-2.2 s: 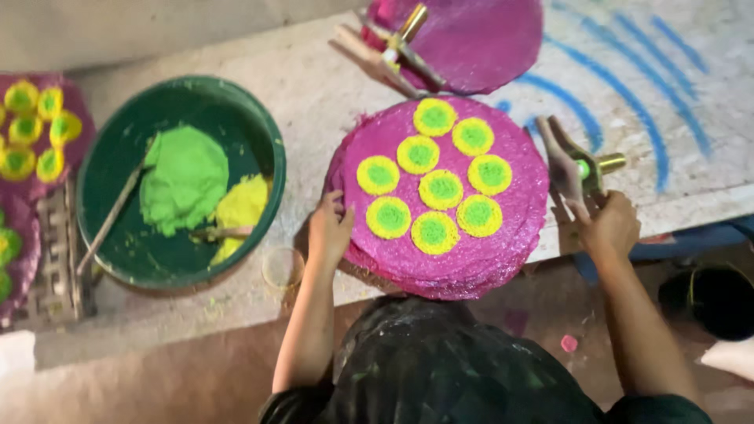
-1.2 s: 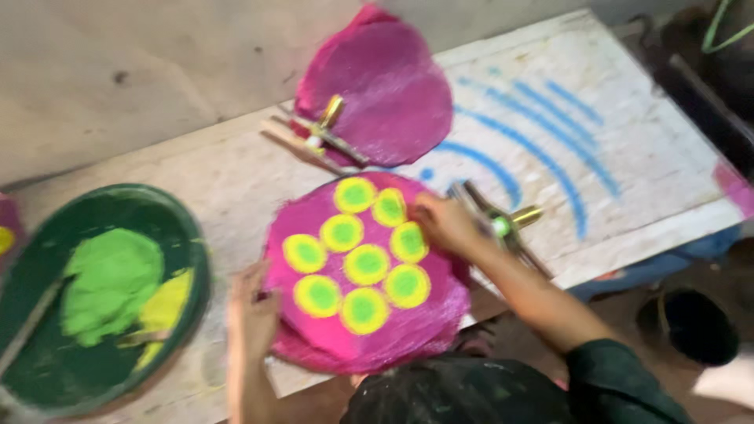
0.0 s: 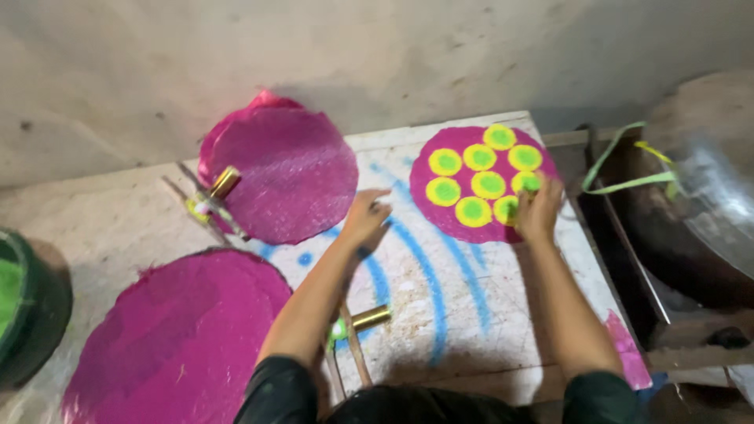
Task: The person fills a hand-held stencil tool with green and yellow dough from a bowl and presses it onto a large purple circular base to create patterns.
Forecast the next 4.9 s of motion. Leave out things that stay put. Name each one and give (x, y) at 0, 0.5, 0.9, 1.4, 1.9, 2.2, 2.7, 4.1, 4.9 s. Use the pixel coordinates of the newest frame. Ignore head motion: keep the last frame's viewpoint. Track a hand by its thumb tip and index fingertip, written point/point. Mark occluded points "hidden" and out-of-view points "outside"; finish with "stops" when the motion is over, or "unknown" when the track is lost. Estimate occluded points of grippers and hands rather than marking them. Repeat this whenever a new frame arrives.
wooden dough press with brass nozzle: (344, 330) (344, 330) (333, 327) (379, 304) (256, 292) (184, 330) (79, 358) (169, 294) (225, 342)
small pale ring mold: (32, 403) (32, 403) (32, 403) (25, 399) (38, 391) outside outside outside (67, 400)
left hand: (387, 209)/(387, 192) (92, 396)/(80, 384) (16, 422)/outside (20, 410)/(20, 410) outside/(23, 420) outside outside outside/(24, 336) outside/(45, 392)
right hand: (523, 189)/(539, 169) (369, 313)/(377, 280) (297, 390)/(330, 328) (347, 360)/(367, 353) (198, 370)/(220, 330) (168, 377)/(198, 385) (67, 371)/(120, 395) (134, 324)/(178, 349) (168, 419)/(198, 403)

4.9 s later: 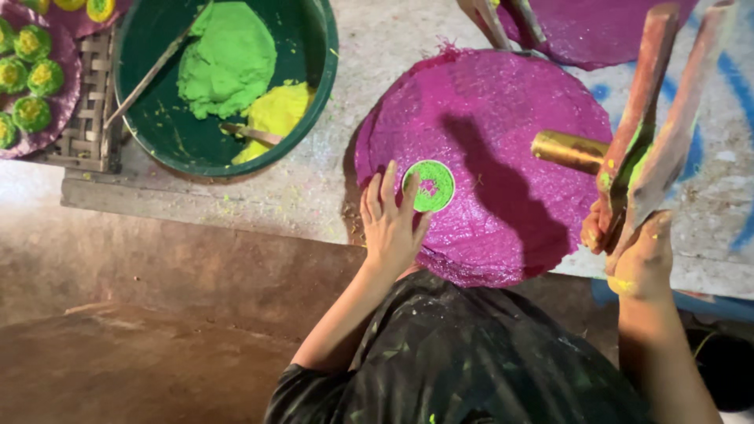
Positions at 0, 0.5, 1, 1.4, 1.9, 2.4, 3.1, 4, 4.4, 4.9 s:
wooden dough press with brass nozzle: (636, 165) (653, 183) (615, 194) (621, 199) (618, 194) (422, 152) outside (227, 74) (197, 239) (213, 232)
small pale ring mold: (429, 186) (430, 191) (473, 118) stops
dark green bowl of dough: (225, 68) (225, 68) (225, 68) (225, 68) (225, 68) (225, 68) (225, 68) (235, 95) (222, 89) (222, 89)
left hand: (430, 213)/(412, 174) (441, 220)/(407, 150) (580, 250)/(619, 172) (612, 279)/(670, 231) (626, 281)/(684, 222) (372, 59)/(376, 52) outside (185, 168)/(136, 142) (230, 210)/(255, 192) (181, 186)/(214, 174)
right hand: (681, 227)/(607, 219) (696, 241)/(603, 232) (599, 211)/(568, 246) (599, 228)/(577, 279) (600, 233)/(592, 279) (482, 168)/(467, 200) (249, 16)/(283, 32) (253, 105)/(262, 81) (213, 211)/(191, 173) (241, 259)/(279, 231)

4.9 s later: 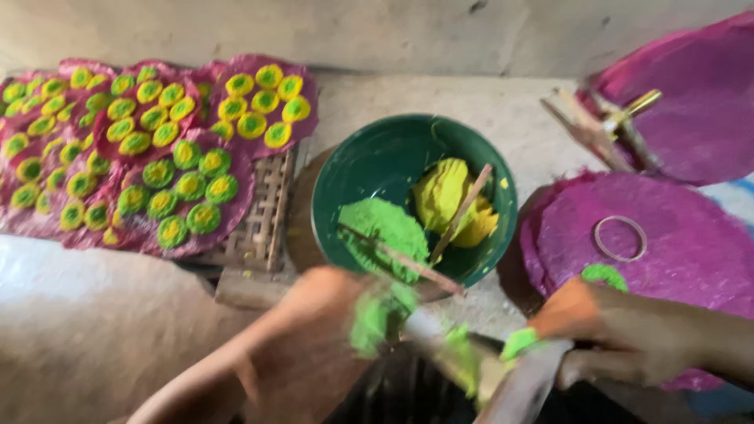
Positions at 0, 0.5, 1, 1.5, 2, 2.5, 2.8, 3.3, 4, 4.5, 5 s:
wooden dough press with brass nozzle: (454, 353) (472, 286) (496, 297) (509, 292) (511, 285) (508, 287) (491, 281) (447, 283) (314, 201) stops
long thin wooden spatula with green dough: (406, 261) (406, 261) (406, 261) (406, 261) (406, 261) (406, 261) (406, 261) (406, 261) (377, 273) (394, 227) (373, 272)
left hand: (392, 306)/(411, 295) (447, 325)/(471, 303) (469, 334)/(488, 318) (484, 333)/(505, 315) (490, 322)/(511, 312) (486, 323)/(511, 316) (468, 314)/(490, 303) (420, 313)/(443, 303) (332, 218)/(322, 193) (343, 222)/(325, 193) (339, 217)/(324, 193)
right hand: (557, 383)/(557, 355) (576, 237)/(565, 225) (627, 332)/(672, 342) (645, 333)/(651, 339) (646, 325)/(654, 330) (647, 318)/(664, 319) (692, 304)/(674, 306) (568, 303)/(534, 301) (414, 298)/(412, 271) (417, 242)/(411, 232) (405, 297)/(387, 276)

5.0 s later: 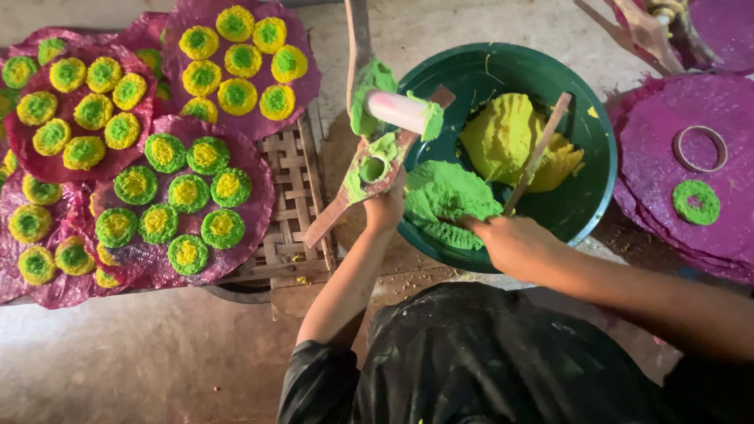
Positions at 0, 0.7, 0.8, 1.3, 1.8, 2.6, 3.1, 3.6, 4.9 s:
wooden dough press with brass nozzle: (375, 153) (407, 172) (406, 180) (403, 172) (364, 141) (407, 164) (380, 179) (403, 193) (365, 153)
long thin wooden spatula with green dough: (462, 221) (520, 159) (506, 178) (506, 179) (434, 198) (472, 166) (491, 170) (508, 175) (440, 142)
left hand: (401, 167)/(380, 141) (420, 197)/(411, 164) (420, 195)/(409, 163) (408, 181)/(399, 147) (386, 152)/(342, 113) (406, 178)/(392, 132) (399, 199)/(385, 165) (427, 213)/(413, 175) (383, 160)/(357, 126)
right hand: (494, 241)/(465, 222) (482, 183)/(460, 175) (459, 196)/(454, 190) (451, 201)/(451, 197) (437, 211)/(420, 179) (482, 172)/(484, 176) (528, 175)/(494, 165) (451, 204)/(449, 194) (474, 170)/(451, 141)

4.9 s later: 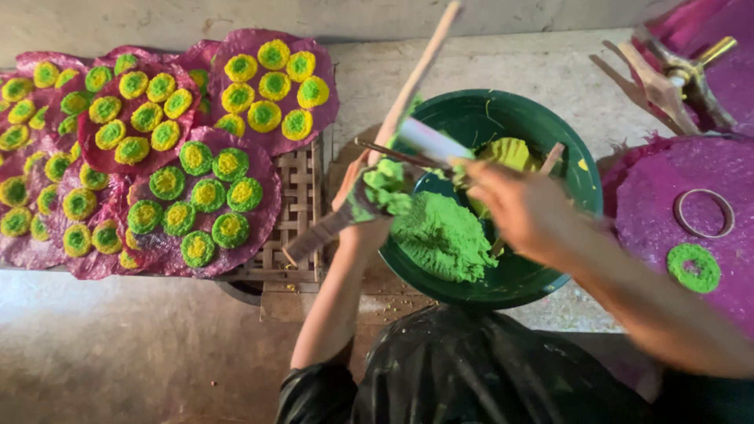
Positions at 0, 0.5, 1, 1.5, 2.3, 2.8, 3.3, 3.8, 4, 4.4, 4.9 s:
wooden dough press with brass nozzle: (383, 174) (388, 169) (354, 201) (358, 190) (353, 186) (543, 259) (617, 315) (720, 293) (738, 290) outside outside
thick stack of round purple mesh sheets: (697, 236) (697, 236) (697, 236) (697, 236) (697, 236) (697, 236) (697, 236) (697, 236) (697, 236) outside (736, 219)
long thin wooden spatula with green dough: (454, 170) (457, 208) (470, 155) (448, 194) (451, 235) (429, 236) (407, 236) stops
left hand: (399, 182)/(378, 149) (413, 188)/(393, 153) (345, 240)/(356, 208) (380, 229)/(380, 204) (374, 224)/(370, 197) (498, 293)/(507, 253) (620, 348)/(639, 325) (685, 311)/(696, 274) (660, 269)/(666, 220) (578, 239)/(572, 231) (576, 237)/(572, 223)
right hand: (484, 198)/(464, 170) (454, 218)/(447, 188) (485, 173)/(465, 139) (454, 206)/(447, 182) (451, 252)/(448, 225) (653, 235)/(632, 154) (672, 363)/(690, 333) outside/(700, 321) (721, 374)/(702, 327) (748, 360)/outside (703, 319)/(714, 315)

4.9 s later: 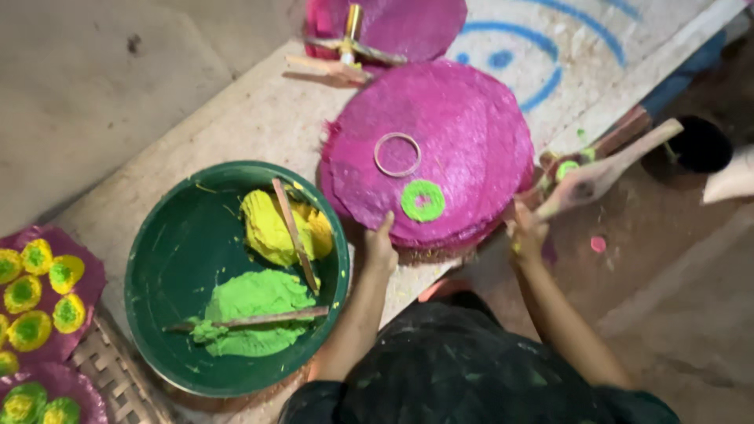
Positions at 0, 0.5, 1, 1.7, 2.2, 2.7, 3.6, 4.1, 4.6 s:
wooden dough press with brass nozzle: (580, 183) (567, 145) (592, 98) (645, 105) (489, 187) (448, 163) (427, 174) (496, 109) (525, 88)
small pale ring mold: (397, 154) (397, 154) (397, 154) (435, 179) (438, 198) (438, 198) (438, 198) (438, 198) (410, 162)
thick stack of round purple mesh sheets: (428, 155) (414, 146) (455, 156) (448, 155) stops
left hand: (391, 214)/(385, 201) (396, 213)/(385, 203) (485, 248)/(479, 237) (417, 191)/(405, 176) (369, 163)/(408, 120) (343, 180)/(352, 163) (327, 177)/(344, 166) (429, 175)/(399, 151) (430, 180)/(380, 146)
right hand: (510, 207)/(515, 198) (515, 177)/(518, 180) (557, 150)/(568, 119) (595, 157)/(611, 127) (558, 161)/(534, 166) (496, 151)/(516, 172) (463, 169)/(486, 189) (547, 97)/(532, 139) (588, 79)/(540, 129)

